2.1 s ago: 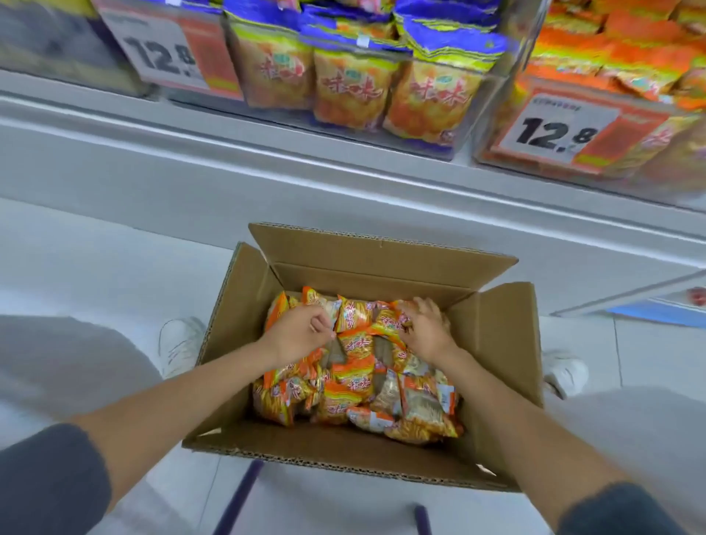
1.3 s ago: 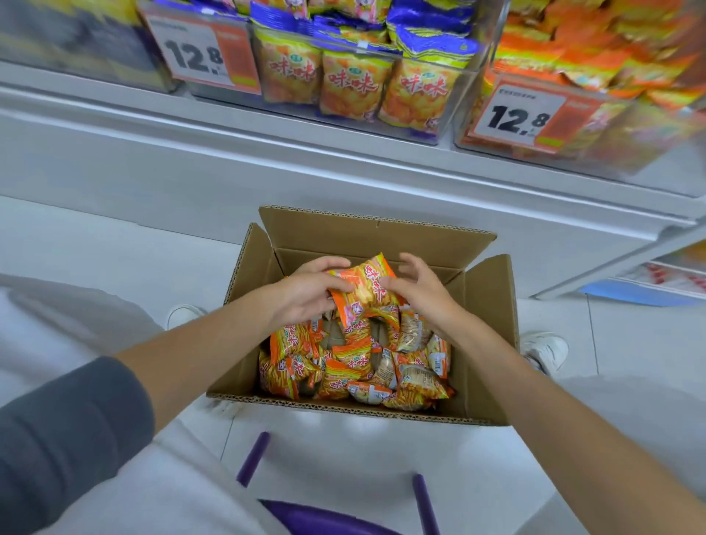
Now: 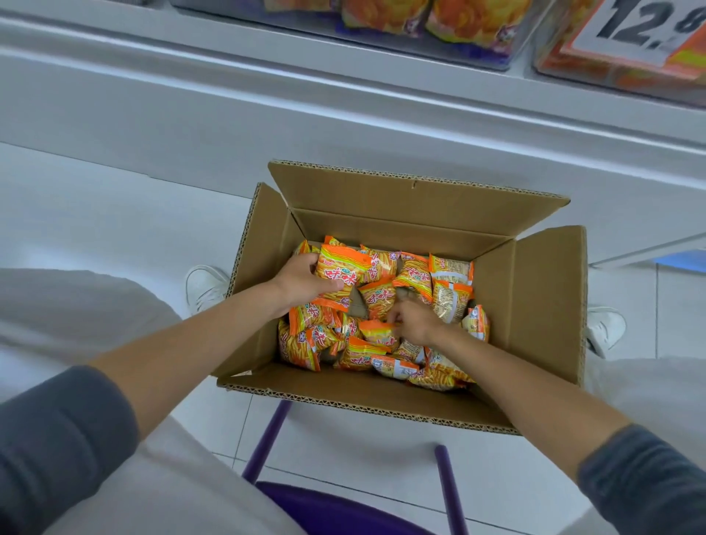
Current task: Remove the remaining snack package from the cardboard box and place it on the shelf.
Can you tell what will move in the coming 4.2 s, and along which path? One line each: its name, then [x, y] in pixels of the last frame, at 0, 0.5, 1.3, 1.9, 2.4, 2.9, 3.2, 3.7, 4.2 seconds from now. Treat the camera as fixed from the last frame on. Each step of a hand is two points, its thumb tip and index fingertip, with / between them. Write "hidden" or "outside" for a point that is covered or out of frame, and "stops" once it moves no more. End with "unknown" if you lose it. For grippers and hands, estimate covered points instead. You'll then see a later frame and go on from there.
orange snack packets: [340, 272] [388, 266] outside outside outside outside outside outside outside
left hand: [345, 285]/[339, 268] [396, 246]/[357, 223] outside outside outside outside outside outside outside
right hand: [392, 328]/[388, 323] [427, 253]/[426, 253] outside outside outside outside outside outside outside

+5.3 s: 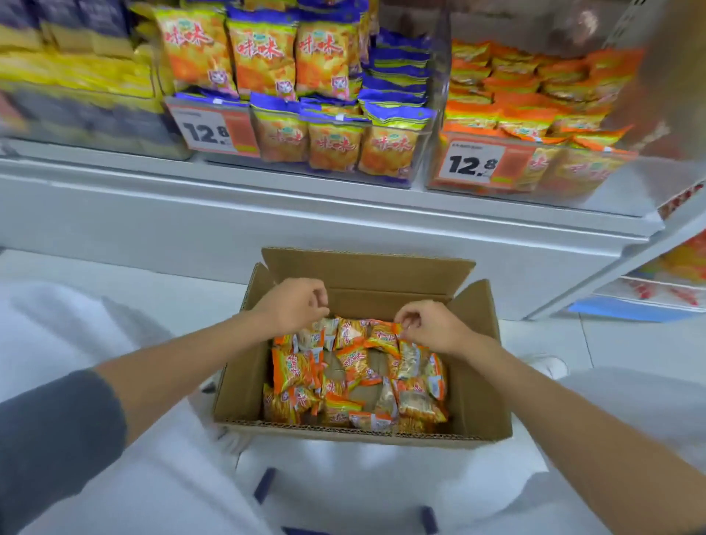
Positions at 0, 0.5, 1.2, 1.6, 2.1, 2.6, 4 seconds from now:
orange snack packets: [383, 335] [376, 333] [347, 330] [318, 329] [314, 339] [379, 302] [651, 89]
left hand: [329, 311]/[324, 311] [328, 338]/[328, 333] [353, 328]/[340, 304] [320, 338]/[313, 323] [317, 345]/[308, 334] [386, 315]/[375, 303] [574, 108]/[558, 80]
right hand: [402, 334]/[397, 326] [384, 349]/[368, 329] [347, 322]/[347, 308] [356, 359]/[362, 343] [367, 369]/[366, 342] [402, 310]/[391, 271] [654, 116]/[657, 71]

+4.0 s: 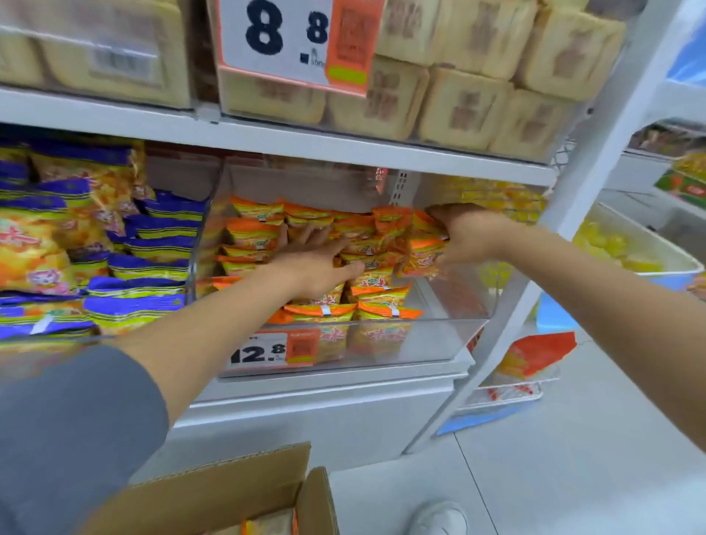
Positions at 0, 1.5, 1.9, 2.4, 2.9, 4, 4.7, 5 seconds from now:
orange snack packets: [422, 245] [407, 256] [412, 264] stops
orange snack packets: outside outside outside outside outside outside outside [266, 475]
left hand: [365, 264]/[352, 235] [364, 260]/[350, 233] [294, 333]/[285, 337] outside outside outside outside/[180, 510] outside/[261, 419]
right hand: [431, 267]/[423, 228] [412, 272]/[408, 240] [348, 351]/[348, 342] outside outside outside [217, 519]/[208, 507] outside/[240, 421]

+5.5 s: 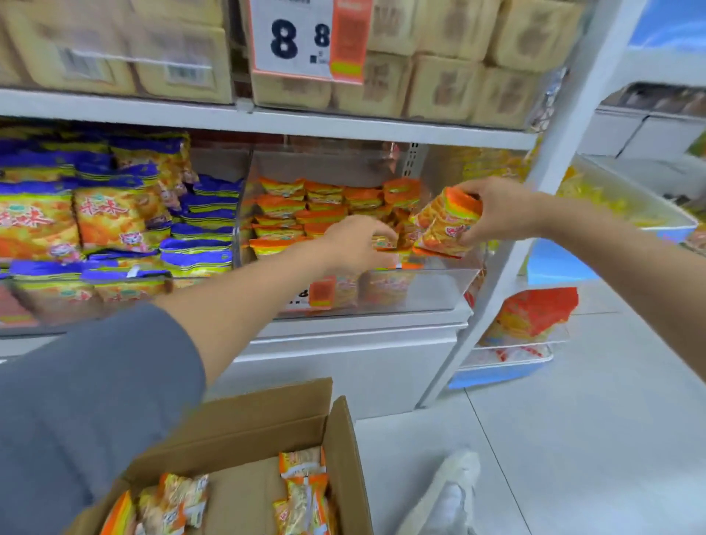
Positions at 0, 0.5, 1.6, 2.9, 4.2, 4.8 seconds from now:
orange snack packets: [443, 223] [422, 254] [429, 257] stops
orange snack packets: outside outside outside outside [248, 366] [329, 286]
left hand: [399, 258]/[396, 238] [395, 259]/[392, 245] [165, 473]/[166, 483] outside/[162, 514] [243, 411]/[214, 381] [325, 332]/[308, 290]
right hand: [461, 245]/[449, 213] [430, 271]/[410, 240] [279, 452]/[265, 456] outside [237, 396]/[258, 369] [341, 310]/[358, 268]

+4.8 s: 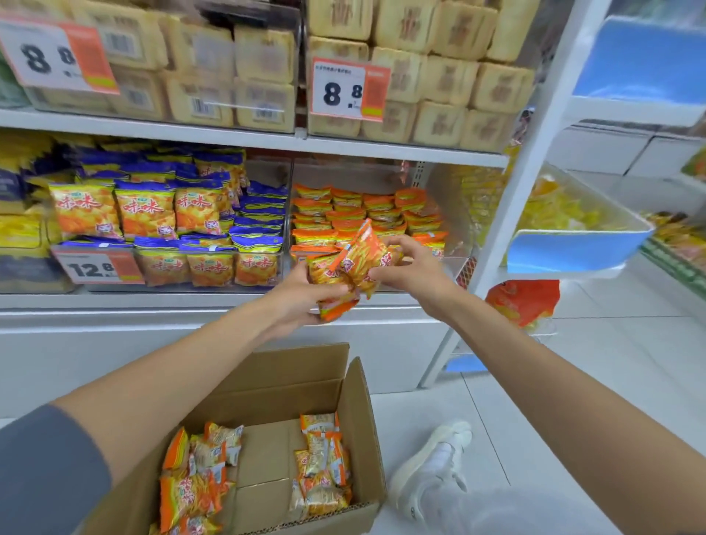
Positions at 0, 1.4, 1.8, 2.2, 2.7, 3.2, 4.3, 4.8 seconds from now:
orange snack packets: [351, 268] [372, 223] [339, 195] [309, 174] [307, 175] [307, 175] hidden hidden
orange snack packets: hidden hidden hidden hidden hidden hidden [309, 442] [269, 429]
left hand: [351, 291]/[338, 265] [371, 237]/[360, 217] [298, 196]/[286, 191] [299, 197]/[288, 202] [298, 197]/[289, 205] [298, 197]/[289, 205] [238, 433]/[233, 434] [256, 452]/[262, 418]
right hand: [363, 276]/[375, 249] [384, 235]/[384, 220] [343, 207]/[357, 192] [315, 180]/[325, 172] [315, 183]/[331, 173] [313, 183]/[327, 176] [316, 442]/[303, 436] [274, 411]/[271, 416]

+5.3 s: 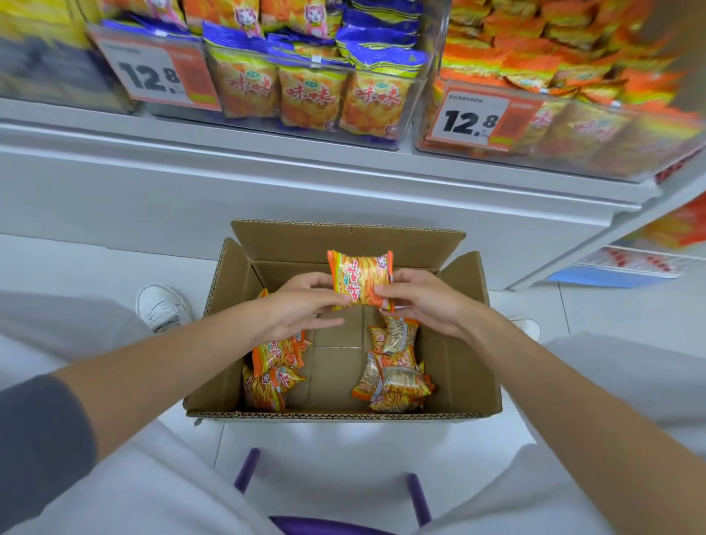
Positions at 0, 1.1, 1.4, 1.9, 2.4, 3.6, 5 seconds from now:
orange snack packets: [361, 279] [321, 299] [339, 273] [339, 264] [361, 224] outside outside
left hand: [354, 303]/[349, 287] [327, 283]/[323, 287] [323, 250]/[323, 258] [346, 244]/[344, 252] [364, 206]/[362, 210] outside [455, 12]/[430, 19]
right hand: [372, 291]/[373, 282] [382, 293]/[371, 297] [359, 282]/[354, 271] [352, 267]/[364, 208] [366, 220]/[380, 183] outside [513, 29]/[521, 3]

